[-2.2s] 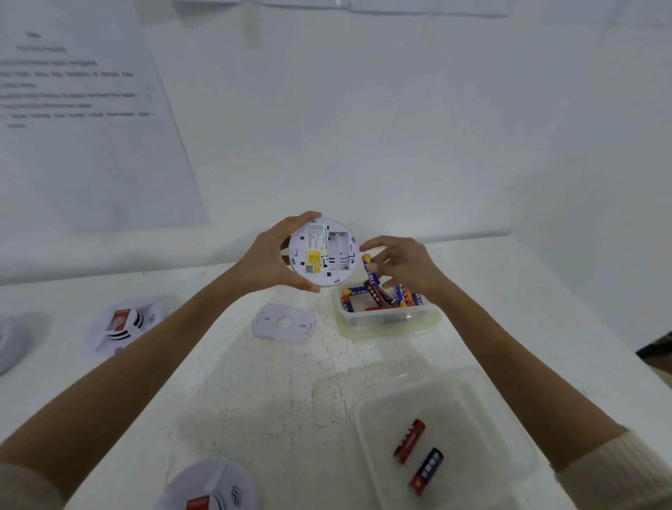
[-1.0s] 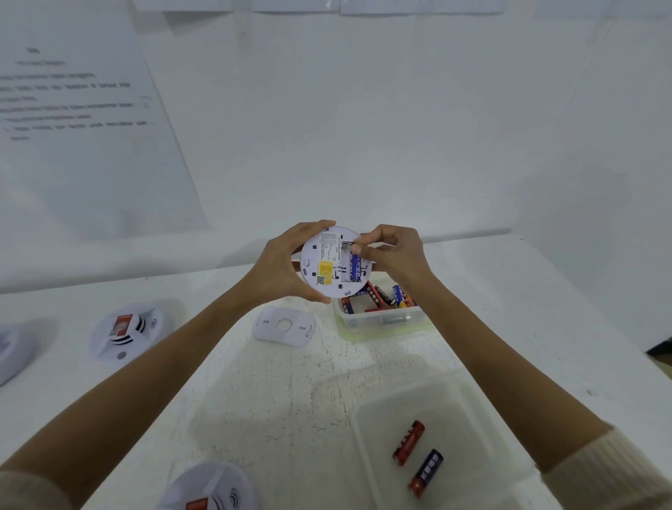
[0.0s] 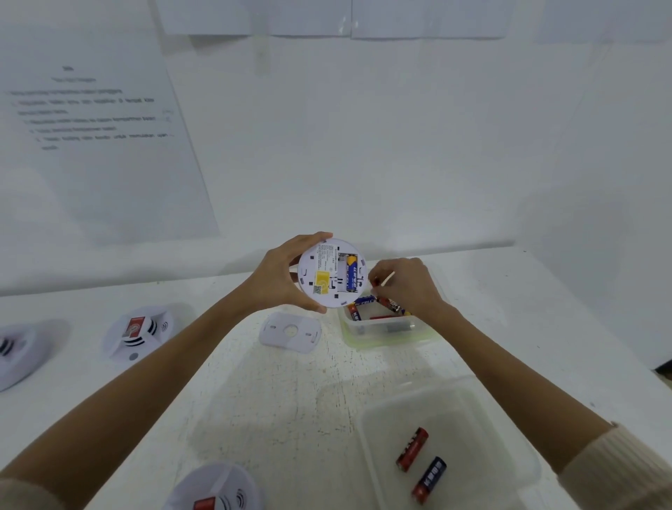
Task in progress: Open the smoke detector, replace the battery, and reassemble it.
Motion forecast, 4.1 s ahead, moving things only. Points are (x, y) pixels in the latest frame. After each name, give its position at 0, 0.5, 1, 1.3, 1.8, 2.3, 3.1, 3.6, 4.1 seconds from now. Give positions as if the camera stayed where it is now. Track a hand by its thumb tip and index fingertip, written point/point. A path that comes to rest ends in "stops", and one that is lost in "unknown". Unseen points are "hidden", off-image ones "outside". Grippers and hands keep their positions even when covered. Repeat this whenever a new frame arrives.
white round smoke detector: (332, 272) (330, 268) (332, 263) (335, 265) (339, 262) (287, 270) (213, 307) (217, 298) (241, 285)
white plastic cover plate: (291, 331) (291, 331) (291, 331) (291, 331) (291, 331) (291, 331) (278, 329) (242, 274) (235, 289)
blue and yellow battery: (352, 273) (351, 261) (353, 259) (354, 262) (358, 258) (307, 269) (235, 303) (243, 303) hidden
red battery: (382, 299) (340, 267) (342, 259) (344, 261) (347, 257) (297, 268) (224, 305) (233, 305) hidden
left hand: (323, 311)/(328, 239) (325, 312)/(327, 235) (332, 300)/(327, 229) (334, 303)/(331, 230) (336, 301)/(332, 229) (286, 306)/(280, 236) (215, 350)/(209, 270) (223, 338)/(216, 257) (242, 326)/(235, 249)
right hand: (373, 286)/(371, 278) (347, 285)/(344, 284) (338, 273)/(349, 229) (339, 273)/(352, 232) (342, 268)/(354, 229) (298, 304)/(305, 235) (276, 347)/(278, 304) (243, 299)/(235, 247) (238, 305)/(229, 282)

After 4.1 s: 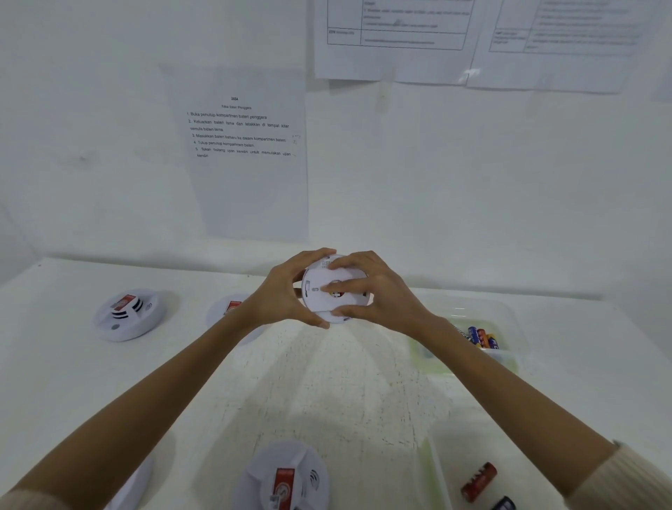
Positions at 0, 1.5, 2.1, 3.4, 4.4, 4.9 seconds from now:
white round smoke detector: (334, 288) (348, 295) (350, 290) (345, 276) (340, 295) (359, 267)
white plastic cover plate: (336, 289) (349, 293) (351, 289) (348, 266) hidden hidden
left hand: (331, 324)/(332, 256) (344, 329)/(348, 259) (347, 326)/(347, 253) (342, 290)/(343, 244) (343, 258)/(343, 258) (354, 273)/(339, 239)
right hand: (331, 304)/(325, 284) (356, 311)/(346, 264) (347, 312)/(351, 263) (371, 287)/(367, 260) (367, 285)/(362, 278) (365, 285)/(382, 244)

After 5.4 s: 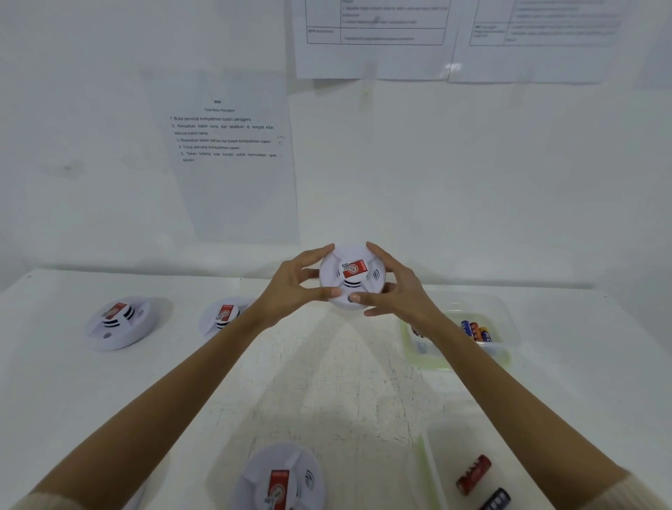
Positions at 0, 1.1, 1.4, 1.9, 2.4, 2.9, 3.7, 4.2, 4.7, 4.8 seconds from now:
left hand: (341, 289)/(337, 244) (337, 294)/(334, 243) (336, 296)/(333, 244) (334, 301)/(333, 243) (333, 303)/(332, 242) (337, 302)/(334, 241) (335, 306)/(332, 245) stops
right hand: (350, 294)/(366, 245) (340, 300)/(353, 246) (341, 301)/(353, 247) (351, 315)/(358, 243) stops

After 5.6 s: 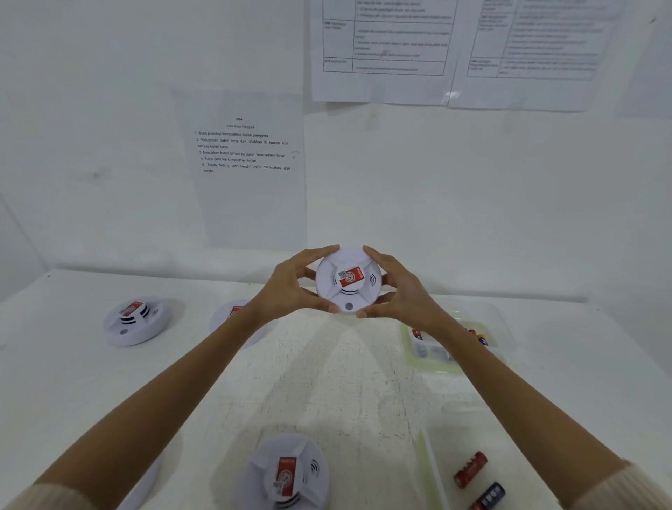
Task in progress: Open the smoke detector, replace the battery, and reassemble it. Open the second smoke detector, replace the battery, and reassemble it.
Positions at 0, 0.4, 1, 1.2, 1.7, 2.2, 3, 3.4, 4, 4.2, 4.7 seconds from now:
white round smoke detector: (349, 280) (342, 317) (337, 334) stops
white round smoke detector: (237, 319) (237, 319) (237, 319) (237, 319) (237, 319) (240, 321) (228, 286) (235, 290) (232, 287) (232, 290) (232, 294)
left hand: (337, 305)/(336, 250) (332, 342)/(333, 290) (333, 359)/(328, 313) (328, 355)/(327, 309) (238, 325)/(239, 282) (225, 345)/(226, 299) (232, 316)/(231, 278) (232, 325)/(223, 257) (232, 318)/(224, 253) (230, 324)/(225, 257) (228, 325)/(230, 262)
right hand: (355, 312)/(364, 248) (346, 350)/(355, 292) (342, 361)/(349, 315) (336, 355)/(345, 312) (262, 338)/(270, 287) (245, 351)/(254, 301) (238, 293)/(231, 298) (243, 298)/(252, 285) (240, 295)/(257, 276) (239, 297)/(257, 278) (231, 311)/(241, 270)

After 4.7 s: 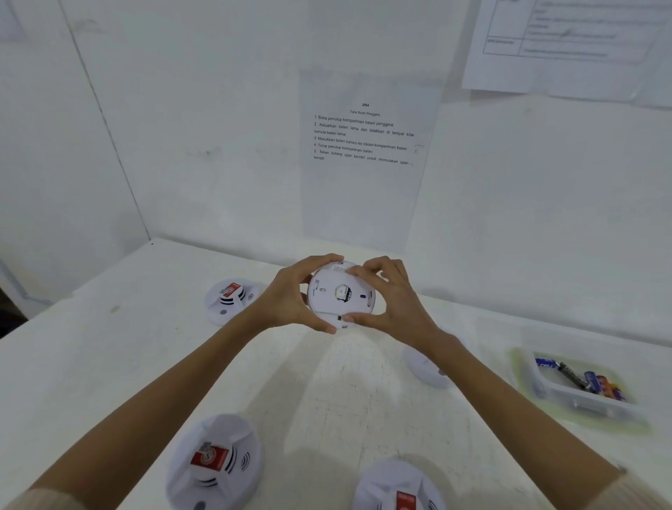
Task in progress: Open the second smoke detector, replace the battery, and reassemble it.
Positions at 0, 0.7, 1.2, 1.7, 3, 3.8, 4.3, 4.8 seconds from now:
white round smoke detector: (341, 294) (346, 304) (309, 278) (294, 288) (608, 428) (669, 479) outside outside
white plastic cover plate: (342, 292) (348, 303) (367, 280) (340, 336) (357, 348) stops
black battery: hidden hidden (318, 280) (301, 293) outside outside outside hidden
blue and yellow battery: hidden hidden (328, 281) (314, 291) (646, 453) outside outside outside
left hand: (339, 329)/(342, 260) (341, 337)/(348, 268) (312, 317)/(309, 247) (295, 322)/(295, 253) (588, 484)/(618, 378) outside outside outside
right hand: (341, 313)/(349, 268) (349, 321)/(351, 274) (356, 304)/(377, 274) (338, 347)/(346, 310) (625, 492)/outside outside outside outside

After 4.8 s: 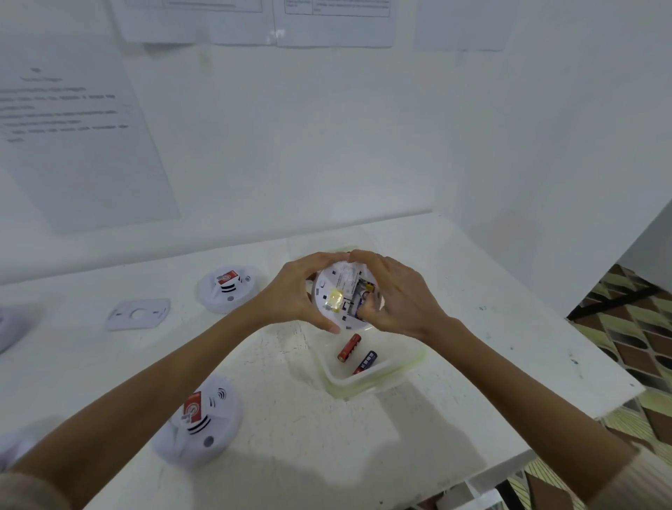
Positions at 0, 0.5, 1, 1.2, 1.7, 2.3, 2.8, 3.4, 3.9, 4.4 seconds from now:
white round smoke detector: (346, 294) (333, 275) (331, 275) (337, 269) (341, 265) (342, 261) (341, 263) (329, 260) (309, 231) (283, 221)
black battery: (357, 298) (348, 277) (355, 346) stops
blue and yellow battery: (366, 294) (352, 287) (349, 280) (355, 275) (359, 270) (361, 268) (362, 268) (372, 344) (372, 353) (372, 353)
left hand: (340, 333)/(349, 259) (328, 312)/(335, 242) (324, 312)/(332, 241) (334, 304)/(336, 234) (344, 300)/(341, 231) (343, 294)/(342, 226) (337, 298)/(339, 228) (329, 296)/(326, 225) (310, 266)/(303, 200) (288, 249)/(274, 196)
right hand: (364, 299)/(347, 255) (351, 278)/(346, 274) (365, 305)/(360, 305) (372, 270)/(366, 260) (366, 255)/(362, 252) (358, 252)/(365, 248) (363, 262)/(362, 246) (372, 337)/(372, 331) (349, 248)/(343, 245) (312, 243)/(311, 219)

